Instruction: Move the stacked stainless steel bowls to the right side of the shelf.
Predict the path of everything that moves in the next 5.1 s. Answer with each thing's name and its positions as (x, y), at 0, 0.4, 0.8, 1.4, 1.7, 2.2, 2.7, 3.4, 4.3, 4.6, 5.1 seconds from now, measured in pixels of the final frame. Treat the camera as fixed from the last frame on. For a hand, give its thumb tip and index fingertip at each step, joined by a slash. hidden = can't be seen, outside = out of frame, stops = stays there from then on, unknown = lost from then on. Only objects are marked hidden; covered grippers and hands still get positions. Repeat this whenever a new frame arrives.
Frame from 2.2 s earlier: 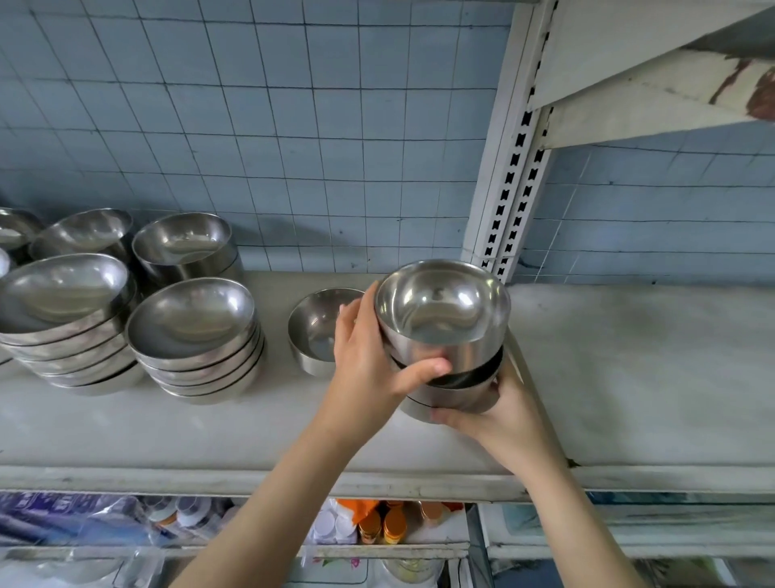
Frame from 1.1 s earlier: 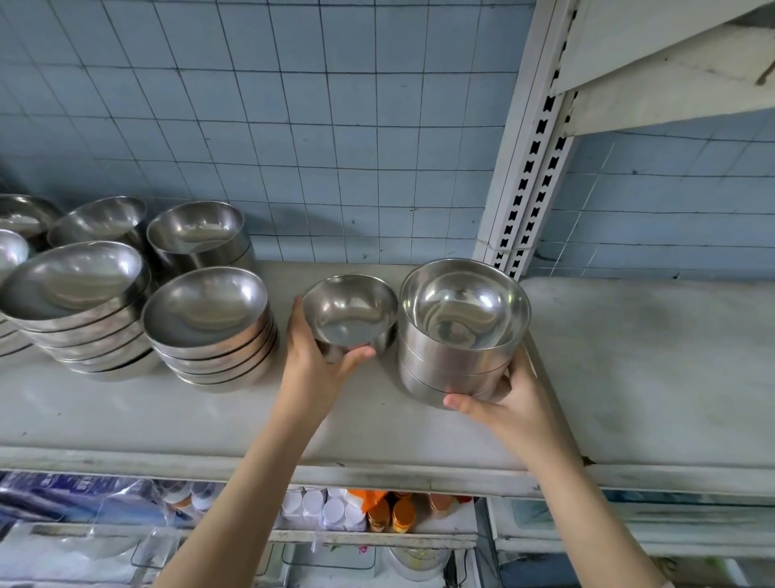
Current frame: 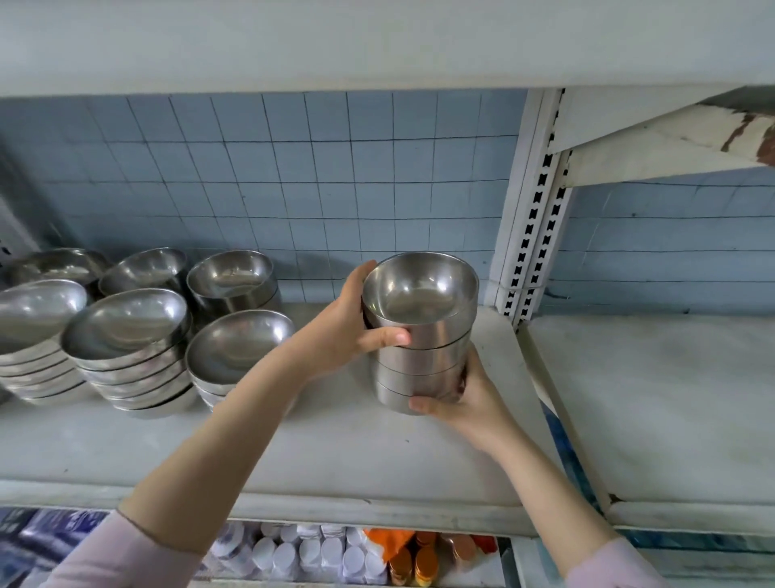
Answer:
straight-sided steel bowl: (417, 398) (373, 359) (373, 359) (373, 359) (373, 359) (373, 359) (373, 359) (373, 359) (373, 359) (372, 354) (424, 336)
straight-sided steel bowl: (419, 378) (374, 344) (374, 344) (374, 344) (374, 344) (374, 344) (374, 344) (374, 344) (374, 344) (372, 338) (426, 320)
straight-sided steel bowl: (420, 354) (373, 322) (373, 322) (373, 322) (373, 322) (373, 322) (373, 322) (373, 322) (373, 322) (370, 317) (428, 300)
straight-sided steel bowl: (420, 301) (384, 285) (353, 272) (353, 272) (353, 272) (353, 272) (353, 272) (353, 272) (353, 272) (365, 285) (430, 270)
straight-sided steel bowl: (231, 280) (231, 280) (231, 272) (227, 257) (319, 211) (374, 247) (364, 245) (364, 245) (364, 245) (367, 259) (432, 230)
straight-sided steel bowl: (241, 306) (241, 306) (241, 306) (241, 306) (241, 306) (241, 303) (241, 300) (245, 299) (375, 212) (371, 211) (405, 182)
left hand: (420, 337)/(378, 265) (372, 316)/(351, 242) (268, 278)/(217, 244) (262, 246)/(210, 229) (341, 206)/(313, 154) (397, 261)/(380, 194) (278, 284)/(240, 247) (282, 293)/(242, 277) (398, 227)/(382, 174) (403, 225)/(383, 172) (429, 181)/(415, 141)
right hand: (408, 406)/(438, 337) (381, 388)/(412, 334) (354, 366)/(393, 316) (356, 365)/(396, 316) (351, 363)/(394, 316) (353, 361)/(401, 315) (347, 355)/(395, 311) (344, 355)/(399, 311) (346, 352)/(397, 310) (350, 353)/(398, 310) (407, 338)/(446, 302)

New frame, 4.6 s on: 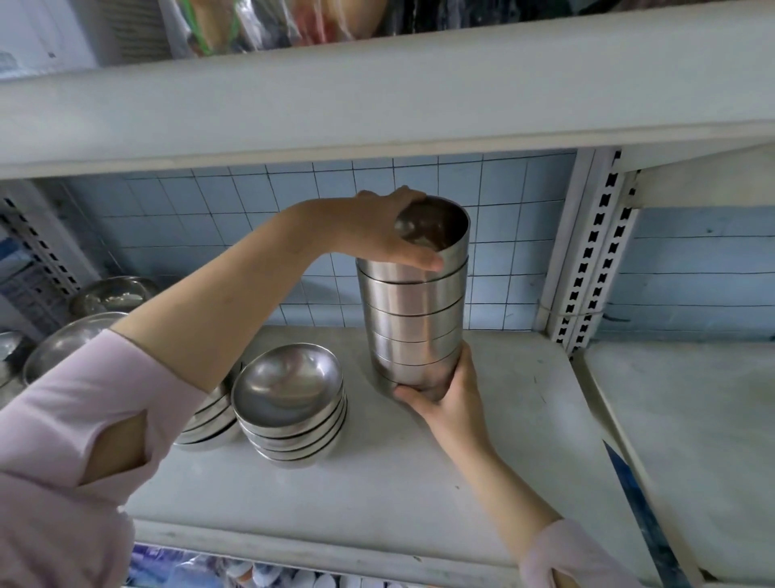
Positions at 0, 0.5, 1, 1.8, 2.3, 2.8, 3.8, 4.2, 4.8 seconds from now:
straight-sided steel bowl: (417, 388) (471, 368) (490, 354) (496, 349) stops
straight-sided steel bowl: (417, 371) (473, 351) (494, 336) (500, 329) stops
straight-sided steel bowl: (415, 350) (475, 330) (498, 316) (503, 309) stops
straight-sided steel bowl: (414, 326) (481, 303) (503, 289) stops
straight-sided steel bowl: (413, 293) (481, 258) (505, 246) stops
straight-sided steel bowl: (415, 239) (454, 208) (408, 292) (462, 424) (463, 441) stops
straight-sided steel bowl: (189, 300) (189, 300) (189, 300) (189, 300) (189, 300) (189, 300) (205, 285) (226, 249) (394, 297)
straight-sided steel bowl: hidden hidden hidden (217, 327) (217, 327) (217, 327) (214, 324) (235, 298) (393, 366)
left hand: (456, 264)/(430, 201) (484, 214)/(465, 169) (436, 311)/(424, 233) (479, 469)/(465, 362) (201, 317)/(185, 287) (173, 281)/(154, 289) (195, 264)/(198, 285) (194, 263)/(212, 250) (396, 383)/(337, 267)
right hand: (394, 389)/(443, 340) (453, 371)/(494, 331) (494, 360)/(518, 311) (525, 393)/(512, 374) (290, 293)/(295, 289) (219, 285)/(256, 291) (220, 261)/(222, 289) (261, 233)/(266, 251) (447, 326)/(427, 313)

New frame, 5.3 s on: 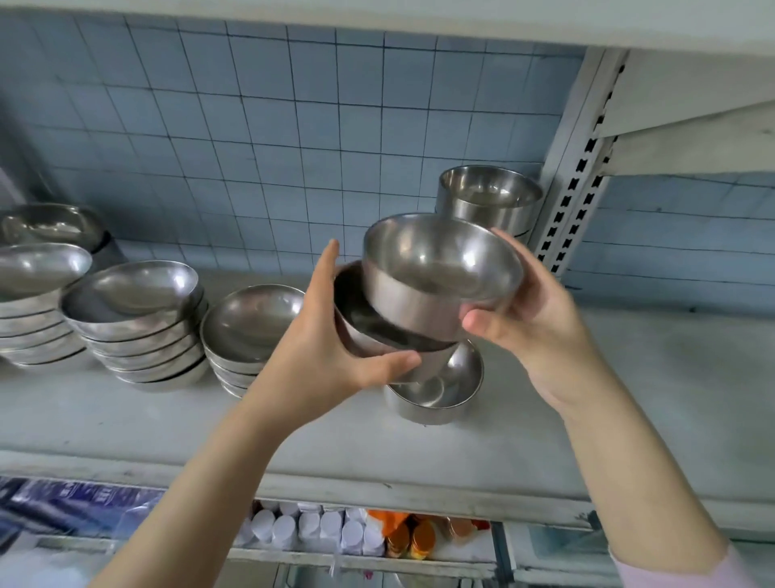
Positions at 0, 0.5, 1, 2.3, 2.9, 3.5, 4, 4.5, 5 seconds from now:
straight-sided steel bowl: (441, 274) (435, 353) (427, 379) stops
straight-sided steel bowl: (390, 332) (337, 266) (436, 314) hidden hidden hidden hidden (424, 341) (424, 341)
straight-sided steel bowl: (51, 229) (51, 229) (51, 229) (51, 229) (49, 235) (68, 235) outside outside outside
straight-sided steel bowl: hidden hidden hidden hidden (46, 270) (48, 269) outside outside outside
left hand: (423, 361)/(334, 237) (355, 281)/(279, 226) (447, 345)/(395, 270) (20, 178)/(21, 159) (24, 210)/(16, 225) (42, 230)/(52, 233) outside outside outside
right hand: (459, 330)/(476, 235) (429, 407)/(481, 314) (428, 394)/(474, 313) (122, 184)/(140, 195) (52, 205)/(116, 218) (80, 212)/(82, 247) outside/(23, 142) outside outside

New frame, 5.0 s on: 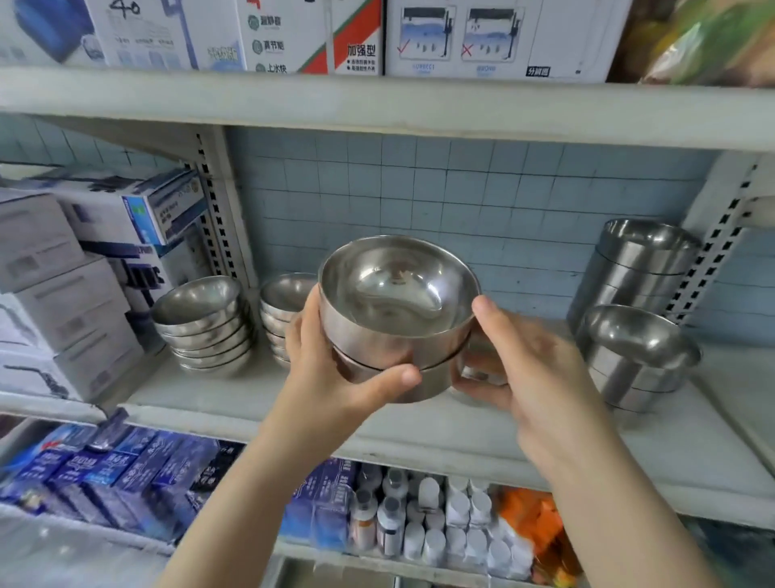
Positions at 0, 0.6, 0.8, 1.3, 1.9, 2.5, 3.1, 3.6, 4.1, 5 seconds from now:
straight-sided steel bowl: (618, 402) (618, 402) (618, 402) (618, 402) (618, 402) (618, 402) (618, 402) (623, 421) (615, 445) outside
straight-sided steel bowl: (626, 382) (626, 382) (626, 382) (626, 382) (626, 382) (626, 382) (626, 382) (632, 405) (626, 429) outside
straight-sided steel bowl: (638, 346) (638, 346) (638, 346) (638, 346) (638, 346) (638, 346) (638, 346) (648, 385) (644, 406) outside
straight-sided steel bowl: (398, 302) (411, 409) (452, 402) (698, 300) (670, 327) (678, 359) (678, 359) (655, 361) (656, 382) outside
straight-sided steel bowl: (401, 373) (384, 497) (420, 484) (550, 340) (641, 274) (694, 305) (691, 305) (652, 306) (671, 324) outside
left hand: (422, 376)/(351, 275) (394, 501)/(385, 355) (448, 518)/(429, 373) (581, 388)/(484, 295) (662, 308)/(547, 251) (701, 338)/(607, 266) (717, 341)/(604, 262) (639, 418)/(573, 369) (645, 456)/(583, 383) outside
right hand: (472, 302)/(451, 317) (429, 496)/(484, 346) (470, 494)/(514, 360) (709, 341)/(740, 286) (667, 362)/(697, 298) (744, 333)/(716, 285) (725, 340)/(703, 291) (737, 297)/(659, 308) (748, 328)/(671, 335) outside

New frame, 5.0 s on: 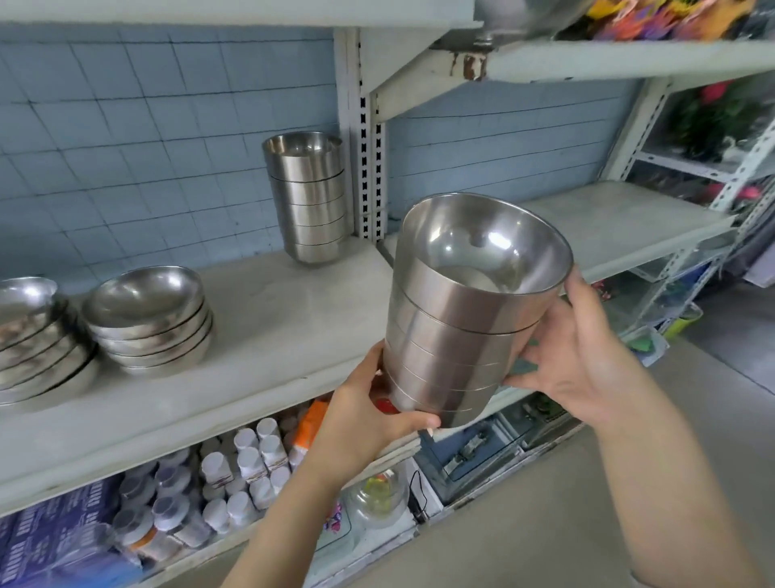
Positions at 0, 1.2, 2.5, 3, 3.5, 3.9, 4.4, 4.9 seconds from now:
straight-sided steel bowl: (317, 250) (317, 250) (317, 250) (317, 250) (317, 250) (317, 250) (326, 263) (346, 289)
straight-sided steel bowl: (315, 232) (315, 232) (315, 232) (315, 232) (315, 232) (315, 232) (320, 245) (342, 272)
straight-sided steel bowl: (312, 212) (312, 212) (312, 212) (312, 212) (312, 212) (312, 212) (316, 225) (337, 250)
straight-sided steel bowl: (309, 190) (309, 190) (309, 190) (309, 190) (309, 190) (309, 190) (312, 200) (333, 225)
straight-sided steel bowl: (304, 156) (304, 156) (304, 156) (304, 156) (304, 156) (304, 156) (305, 162) (325, 181)
straight-sided steel bowl: (434, 409) (479, 266) (433, 233) stops
straight-sided steel bowl: (441, 389) (485, 250) (433, 217) stops
straight-sided steel bowl: (451, 364) (487, 236) (430, 202) (433, 196) stops
straight-sided steel bowl: (463, 330) (489, 215) (427, 183) (434, 176) stops
straight-sided steel bowl: (481, 262) (489, 171) (423, 151) (434, 145) stops
left hand: (442, 424)/(406, 349) (490, 268)/(460, 237) (431, 238)/(408, 225) (435, 180)/(410, 166) (436, 196)/(415, 191) (347, 257)/(299, 253) (332, 253)/(292, 229) (346, 284)/(312, 251)
right hand: (557, 262)/(491, 277) (529, 161)/(497, 183) (444, 196)/(443, 165) (451, 146)/(452, 131) (472, 153)/(471, 152) (397, 178)/(384, 171) (326, 181)/(334, 152) (345, 207)/(355, 168)

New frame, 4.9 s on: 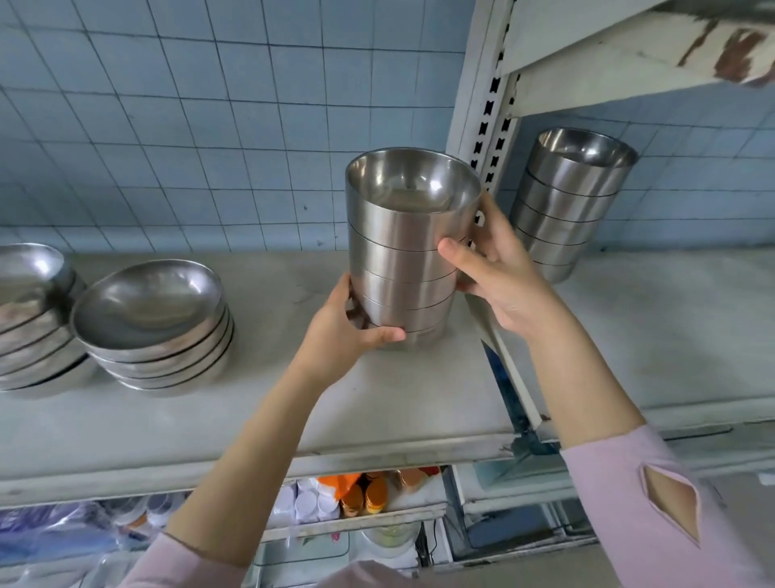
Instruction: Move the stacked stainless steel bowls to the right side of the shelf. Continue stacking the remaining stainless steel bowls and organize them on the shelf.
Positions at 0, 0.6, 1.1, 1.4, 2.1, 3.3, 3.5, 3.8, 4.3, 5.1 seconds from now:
straight-sided steel bowl: (404, 333) (680, 442) outside (746, 358) (668, 276) (672, 269) (675, 269) (675, 269) (675, 269) hidden
straight-sided steel bowl: (404, 314) (705, 421) outside (766, 340) (677, 257) (682, 250) (689, 249) (689, 249) (689, 249) hidden
straight-sided steel bowl: (404, 289) (746, 395) outside outside (695, 233) (701, 227) (708, 227) (708, 227) (708, 227) hidden
straight-sided steel bowl: (407, 257) outside outside outside (709, 208) (712, 202) (718, 202) (718, 202) (718, 202) hidden
straight-sided steel bowl: (412, 199) outside outside outside (721, 169) (721, 165) (720, 166) (720, 166) (720, 166) hidden
left hand: (404, 336)/(374, 277) (723, 452)/(648, 348) outside/(769, 344) (763, 356)/(698, 289) (680, 268)/(626, 238) (670, 262)/(611, 239) (673, 263)/(603, 232) (680, 297)/(652, 275) (607, 528)/(621, 485) unknown
right hand: (429, 244)/(460, 183) outside outside outside (745, 187)/(724, 169) (727, 190)/(726, 158) (738, 188)/(741, 159) outside (666, 419)/(647, 371) outside

